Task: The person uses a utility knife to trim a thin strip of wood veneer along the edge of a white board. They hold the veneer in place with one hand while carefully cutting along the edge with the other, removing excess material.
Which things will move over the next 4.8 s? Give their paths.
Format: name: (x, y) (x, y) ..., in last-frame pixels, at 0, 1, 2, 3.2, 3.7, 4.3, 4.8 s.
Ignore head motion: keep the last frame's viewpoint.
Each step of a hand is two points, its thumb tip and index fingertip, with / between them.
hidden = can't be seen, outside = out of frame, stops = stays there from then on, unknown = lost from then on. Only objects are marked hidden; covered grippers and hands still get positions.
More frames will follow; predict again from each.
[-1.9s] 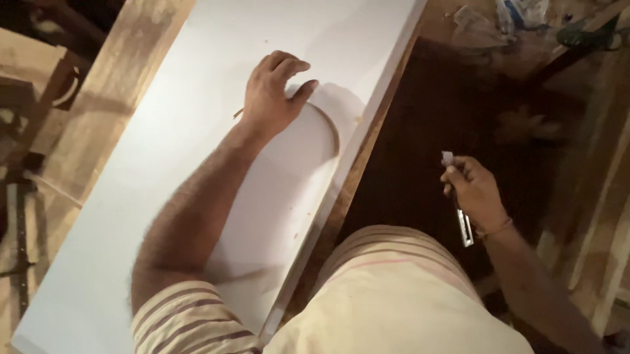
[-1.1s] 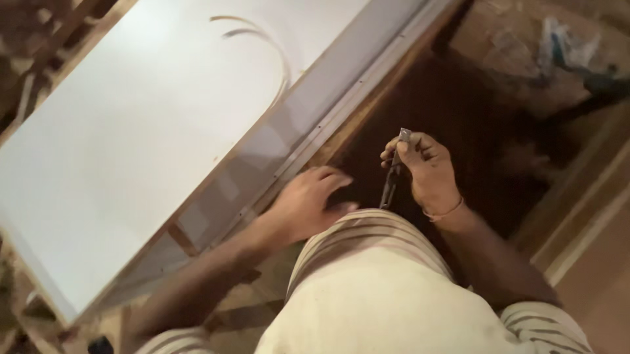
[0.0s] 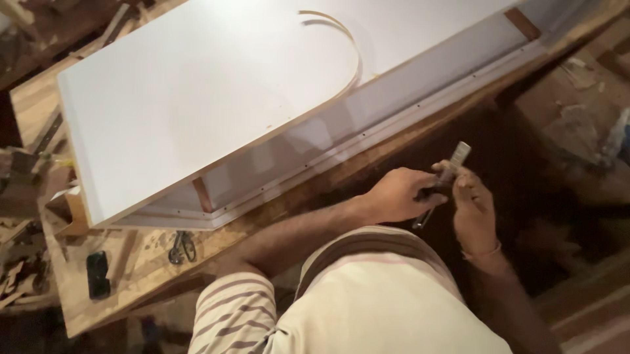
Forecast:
utility knife blade: (454, 167) (396, 173) (391, 83) (391, 84) (391, 88) (380, 88) (390, 83)
metal utility knife handle: (430, 202) (350, 103) (338, 73) (339, 71) stops
thin curled wood veneer strip: (349, 37) (349, 37) (335, 47) (328, 52) (328, 52) (327, 50) (322, 47)
left hand: (442, 203)/(438, 192) (349, 116)/(369, 93) (340, 72)/(351, 63) (338, 77)/(341, 65) (339, 76)/(344, 66) (339, 74)/(347, 69) (338, 69)/(338, 68)
right hand: (457, 178)/(447, 166) (401, 150)/(397, 148) (384, 77)/(388, 80) (382, 78)/(387, 87) (381, 83)/(385, 91) (369, 86)/(376, 90) (381, 78)/(386, 87)

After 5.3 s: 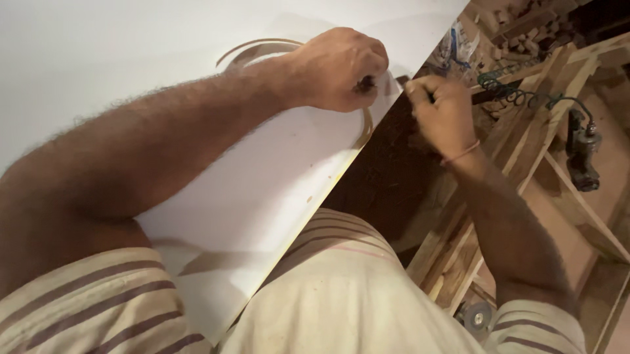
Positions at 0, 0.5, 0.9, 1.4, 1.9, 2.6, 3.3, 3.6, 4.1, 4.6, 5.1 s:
utility knife blade: (419, 90) (417, 84) (410, 94) (399, 109) (412, 96) (419, 91) (401, 119) (394, 126) (395, 118) (387, 124) (382, 126)
thin curled wood veneer strip: (345, 61) (343, 67) (343, 68) (342, 66) (342, 67) (342, 69) (345, 67) (341, 68) (351, 73) (355, 100) (351, 102)
left hand: (368, 83)/(365, 87) (365, 86)/(360, 86) (368, 86)/(366, 91) (374, 86)/(364, 89) (366, 80)/(363, 85) (368, 85)/(365, 86) (374, 86)/(356, 85) (366, 85)/(355, 85) (369, 93)/(361, 84) (357, 99)/(349, 89) (350, 98)/(346, 88)
right hand: (406, 86)/(404, 92) (407, 76)/(409, 86) (401, 89)/(402, 98) (396, 100)/(394, 101) (402, 92)/(403, 100) (405, 88)/(406, 94) (393, 110)/(395, 114) (385, 120)/(387, 126) (386, 121)/(384, 121) (383, 126)/(381, 124) (376, 126)/(376, 128)

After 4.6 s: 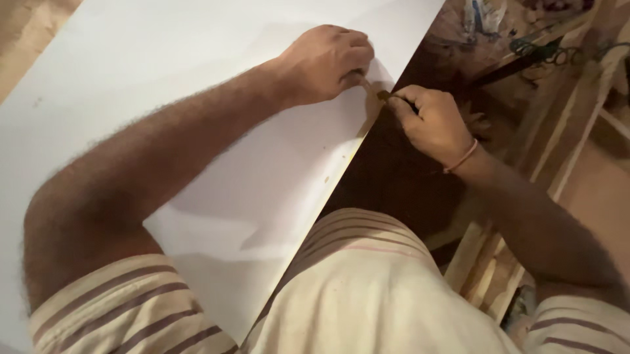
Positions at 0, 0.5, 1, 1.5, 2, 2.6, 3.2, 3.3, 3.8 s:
utility knife blade: (398, 99) (394, 101) (393, 104) (392, 111) (390, 113) (381, 121) (386, 115) (387, 118) (377, 117)
thin curled wood veneer strip: (362, 81) (358, 82) (359, 81) (363, 81) (363, 78) (319, 83) (323, 67) (323, 65) (322, 59)
left hand: (364, 79)/(355, 71) (357, 79)/(351, 70) (360, 79)/(352, 69) (365, 73)/(354, 66) (364, 71)/(354, 63) (355, 102)/(359, 97) (361, 97)/(362, 92) (362, 96)/(364, 91) (362, 84)/(362, 83)
right hand: (394, 101)/(392, 100) (387, 102)/(389, 105) (394, 110)/(385, 105) (395, 118)/(386, 115) (390, 121)/(383, 119) (388, 122)/(384, 134) (390, 120)/(389, 135) (391, 120)/(390, 137) (378, 122)/(371, 131)

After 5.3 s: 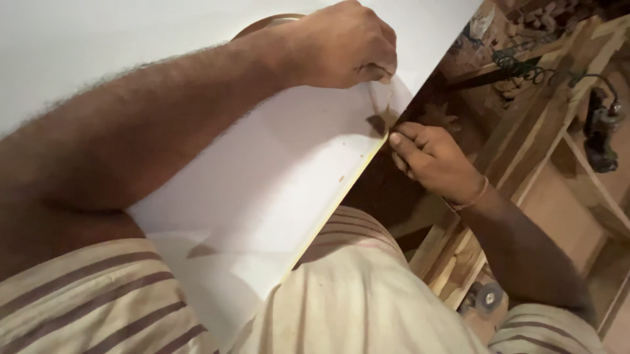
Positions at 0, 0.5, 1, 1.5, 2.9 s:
utility knife blade: (392, 133) (402, 145) (391, 145) (373, 147) (376, 146)
thin curled wood veneer strip: (345, 34) (388, 79) (393, 82) (382, 79) (279, 138)
left hand: (382, 76)/(381, 75) (390, 80)/(391, 74) (393, 77)/(393, 71) (367, 72)/(384, 60) (366, 115)/(366, 108)
right hand: (391, 139)/(393, 158) (406, 147)/(402, 164) (392, 149)/(387, 165) (375, 152)/(366, 160) (382, 153)/(376, 164)

